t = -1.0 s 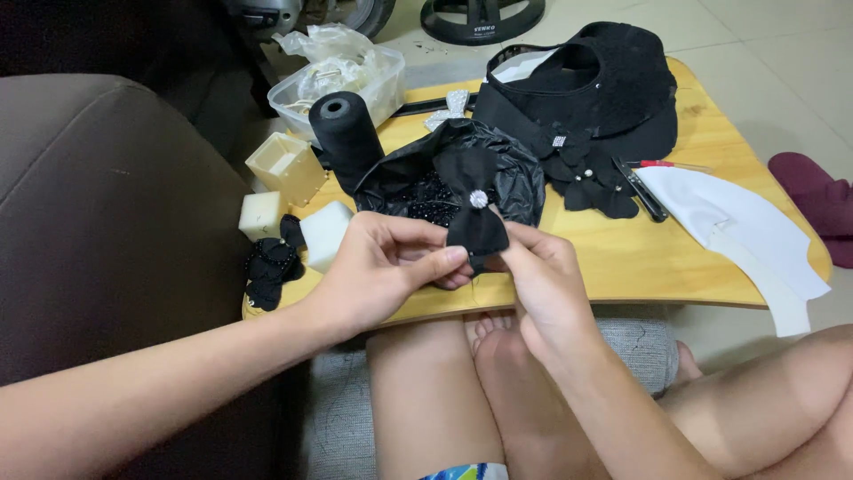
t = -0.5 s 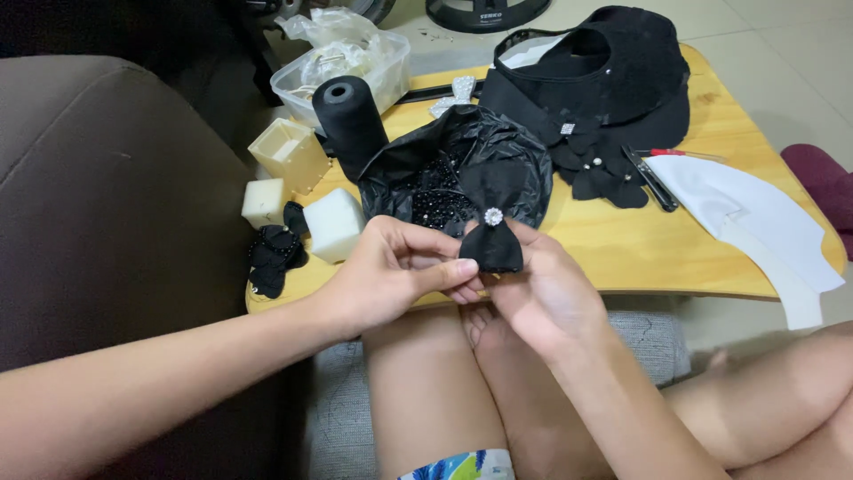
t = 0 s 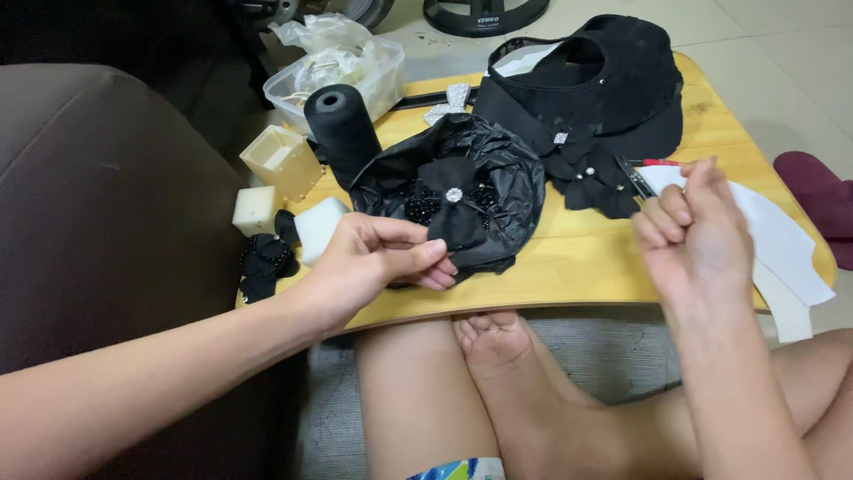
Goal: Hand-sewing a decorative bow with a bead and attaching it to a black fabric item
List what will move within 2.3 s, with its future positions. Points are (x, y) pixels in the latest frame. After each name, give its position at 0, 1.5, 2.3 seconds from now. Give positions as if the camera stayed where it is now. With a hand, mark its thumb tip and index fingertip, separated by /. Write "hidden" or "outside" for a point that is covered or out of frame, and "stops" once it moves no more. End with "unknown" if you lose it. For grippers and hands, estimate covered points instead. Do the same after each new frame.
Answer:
black fabric bow with rhinestone bead: (453, 197) (437, 189) (427, 191)
sewing needle with black thread: (685, 165) (667, 175) (560, 180)
left hand: (436, 247)/(445, 262) (407, 224)/(416, 236) (409, 217)/(419, 229)
right hand: (711, 158)/(695, 172) (668, 180)/(666, 177) (564, 187)/(566, 185)

